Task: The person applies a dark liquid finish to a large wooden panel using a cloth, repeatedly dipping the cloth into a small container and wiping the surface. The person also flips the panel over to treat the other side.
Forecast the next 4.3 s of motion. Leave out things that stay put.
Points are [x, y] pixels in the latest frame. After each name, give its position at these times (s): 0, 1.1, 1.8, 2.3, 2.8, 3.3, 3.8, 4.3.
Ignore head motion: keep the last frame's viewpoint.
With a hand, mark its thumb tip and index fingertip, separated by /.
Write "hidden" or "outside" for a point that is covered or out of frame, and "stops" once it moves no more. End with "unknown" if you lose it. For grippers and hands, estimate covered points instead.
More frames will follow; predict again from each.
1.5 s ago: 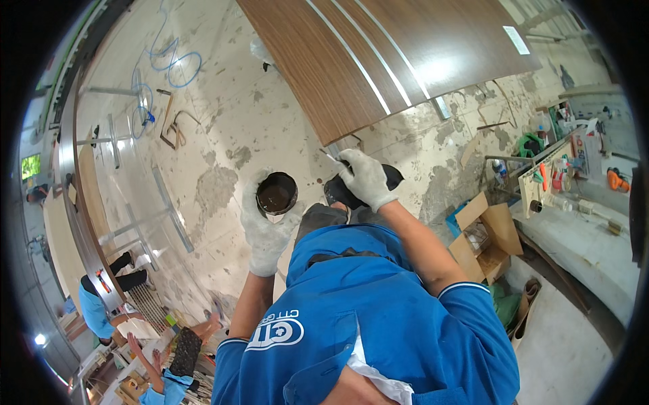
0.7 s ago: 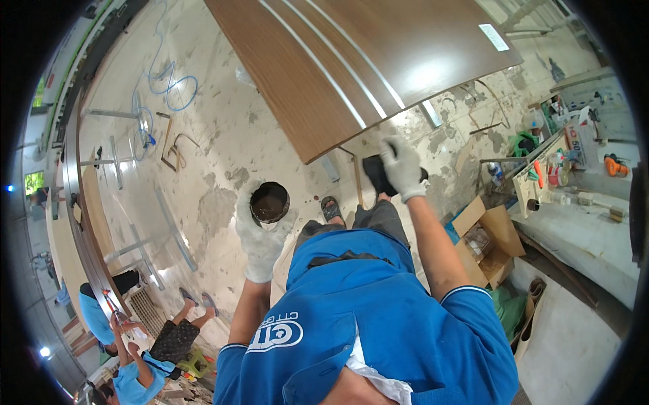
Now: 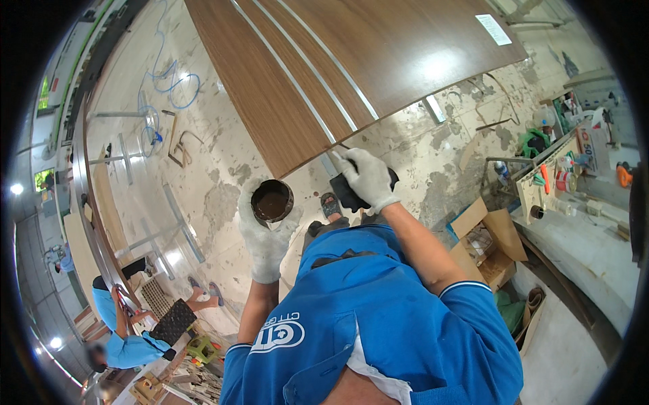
small cup of brown stain: [272, 200] [268, 199] [302, 176] [294, 174] [321, 145] [359, 116] [358, 116] [376, 108]
black cloth: [355, 189] [389, 173] [412, 154] [417, 148] [446, 137] [435, 147] [440, 141] [463, 128]
small thin touch-up brush: [345, 150] [386, 132] [406, 120] [409, 119] [411, 117] [414, 116] [440, 109] hidden
left hand: [299, 209]/[257, 179] [295, 205]/[255, 177] [332, 185]/[290, 151] [325, 184]/[281, 148] [352, 155]/[309, 118] [391, 130]/[343, 89] [391, 131]/[343, 90] [403, 123]/[361, 81]
right hand: [345, 160]/[348, 157] [385, 139]/[388, 135] [409, 126]/[411, 124] [424, 115]/[427, 113] [445, 109]/[447, 106] [426, 119]/[427, 118] [441, 107]/[441, 105] [460, 101]/[460, 100]

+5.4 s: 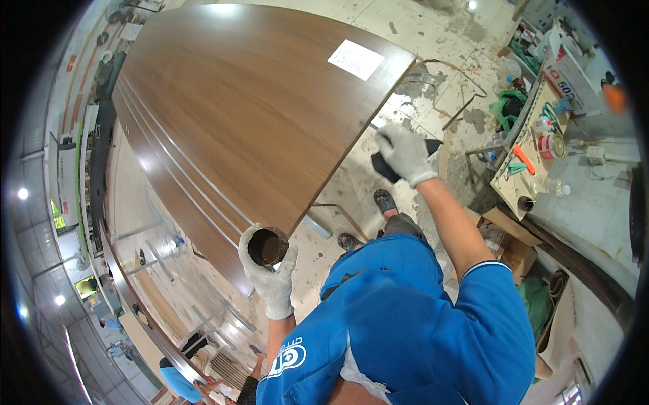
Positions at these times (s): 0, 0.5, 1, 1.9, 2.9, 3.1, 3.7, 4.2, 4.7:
small cup of brown stain: [268, 247] [270, 242] [276, 244] [276, 254] [277, 247] [272, 258] [254, 300] [244, 319] [241, 333]
black cloth: [392, 164] [433, 108] [438, 106] [391, 183] [419, 124] [395, 162] [344, 231] [305, 282] [286, 262]
small thin touch-up brush: [374, 128] [422, 66] [426, 63] [363, 161] [405, 88] [378, 127] [319, 211] [282, 266] [277, 261]
left hand: [294, 247]/[252, 228] [299, 243]/[255, 224] [303, 245]/[259, 226] [303, 252]/[259, 236] [304, 248]/[259, 231] [297, 258]/[255, 244] [274, 297]/[238, 290] [261, 317]/[229, 312] [255, 330]/[229, 327]
right hand: [378, 138]/[380, 135] [425, 77]/[429, 74] [429, 75]/[433, 72] [370, 159]/[374, 155] [411, 96]/[413, 93] [384, 136]/[386, 132] [331, 209]/[333, 202] [289, 268]/[289, 265] [270, 241]/[268, 234]

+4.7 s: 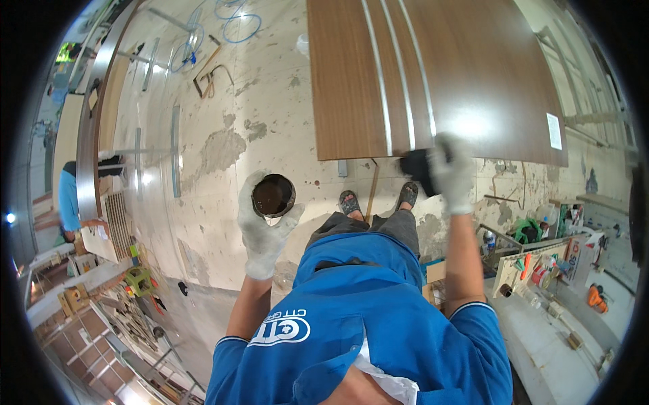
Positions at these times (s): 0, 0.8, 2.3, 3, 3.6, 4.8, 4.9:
small cup of brown stain: [273, 195] [256, 212] [499, 117] [524, 122] [535, 132] [536, 140] [538, 141]
black cloth: [420, 170] [459, 149] [550, 155] [526, 163] [537, 199] [527, 195] [532, 193]
small thin touch-up brush: [384, 158] [397, 144] [555, 124] [548, 148] [539, 172] [529, 167] [540, 168]
left hand: [299, 206]/[262, 173] [283, 219]/[243, 194] [511, 138]/[486, 90] [530, 144]/[515, 95] [539, 156]/[526, 104] [539, 163]/[528, 112] [542, 163]/[529, 111]
right hand: [434, 141]/[437, 135] [423, 138]/[420, 132] [557, 134]/[558, 133] [526, 156]/[527, 154] [540, 182]/[541, 180] [531, 176]/[531, 175] [541, 176]/[540, 174]

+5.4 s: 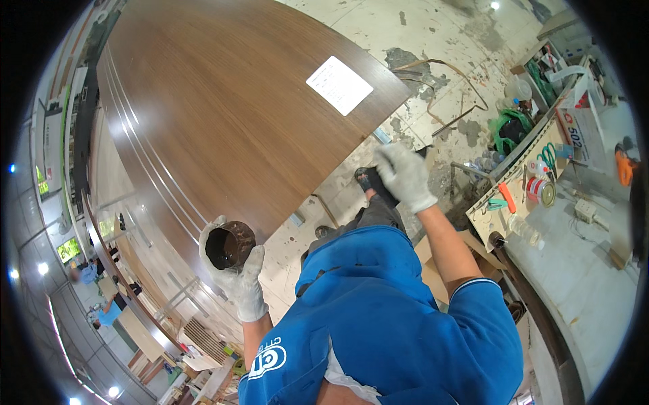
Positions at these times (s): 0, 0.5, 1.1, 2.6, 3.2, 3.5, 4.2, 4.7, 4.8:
small cup of brown stain: [230, 246] [228, 258] [225, 279] [215, 290] [209, 307] [210, 316] [215, 329] stops
black cloth: [385, 184] [393, 189] [357, 217] [315, 251] [302, 260] [297, 262] [275, 285] [273, 287] [270, 291]
small thin touch-up brush: [371, 144] [359, 158] [317, 200] [304, 218] [272, 245] [282, 233] [255, 263] [251, 263] [247, 268]
left hand: [262, 246]/[211, 224] [259, 256]/[210, 239] [249, 278]/[208, 266] [237, 290]/[202, 279] [228, 308]/[198, 297] [226, 317]/[200, 306] [228, 328]/[204, 322] stops
right hand: [375, 157]/[377, 152] [366, 171]/[368, 166] [325, 209]/[326, 203] [309, 226]/[309, 219] [281, 252]/[280, 246] [288, 242]/[289, 236] [262, 270]/[261, 264] [258, 272]/[259, 266] [254, 275]/[255, 269]

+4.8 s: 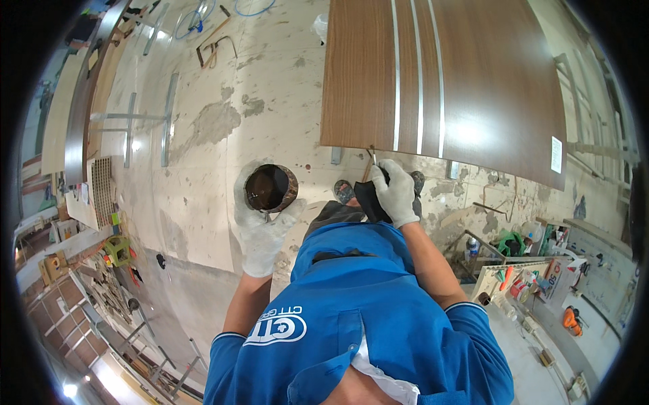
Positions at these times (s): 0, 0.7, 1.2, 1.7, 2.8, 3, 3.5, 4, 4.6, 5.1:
small cup of brown stain: [271, 188] [263, 189] [272, 206] [274, 219] [273, 222] [271, 223] [275, 221] stops
black cloth: [371, 200] [395, 211] [377, 207] [361, 182] [375, 139] [375, 139] [368, 136] [368, 196] [366, 183] [366, 182]
small thin touch-up brush: [373, 156] [403, 173] [366, 164] [355, 143] [344, 131] [345, 132] [332, 128] [351, 148] [355, 139] [356, 138]
left hand: [303, 202]/[258, 165] [295, 201]/[252, 165] [297, 213]/[254, 190] [293, 223]/[253, 208] [294, 226]/[251, 213] [293, 226]/[249, 214] [295, 226]/[254, 213] [294, 222]/[250, 210] [298, 220]/[253, 207] [299, 220]/[258, 208]
right hand: [376, 170]/[378, 165] [406, 179]/[407, 173] [372, 178]/[375, 172] [353, 153]/[359, 148] [354, 123]/[355, 123] [354, 127]/[354, 124] [341, 122]/[343, 119] [354, 158]/[363, 159] [356, 148]/[363, 147] [357, 147]/[365, 150]

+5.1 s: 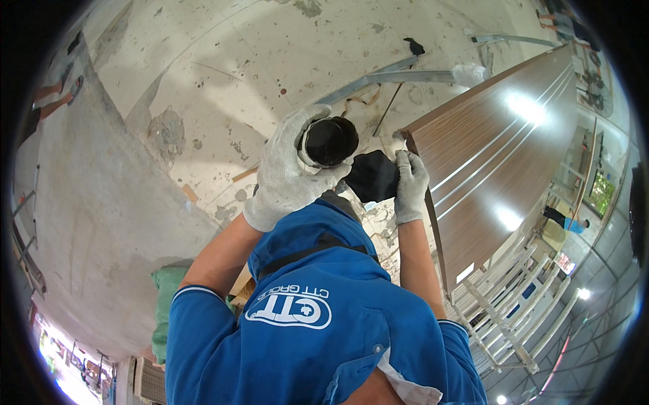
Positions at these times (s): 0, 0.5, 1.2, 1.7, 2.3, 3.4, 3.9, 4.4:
small cup of brown stain: [330, 143] [333, 145] [325, 150] [326, 144] [349, 149] [473, 244] [480, 257] [484, 266]
black cloth: [372, 176] [369, 173] [431, 132] [466, 188] [392, 147] [426, 300] [398, 291] [407, 283]
small thin touch-up brush: [405, 145] [394, 141] [460, 160] [498, 174] [396, 127] hidden [415, 300] [419, 283]
left hand: [347, 170]/[325, 115] [347, 172]/[327, 113] [332, 168]/[323, 113] [343, 172]/[324, 114] [364, 181]/[357, 115] [462, 257]/[485, 227] [468, 267]/[490, 242] [471, 276]/[495, 249]
right hand: [400, 152]/[396, 157] [390, 150]/[387, 153] [392, 123]/[391, 121] [493, 178]/[494, 179] [402, 143]/[408, 143] [447, 302]/[442, 303] [415, 300]/[410, 300] [417, 286]/[414, 285]

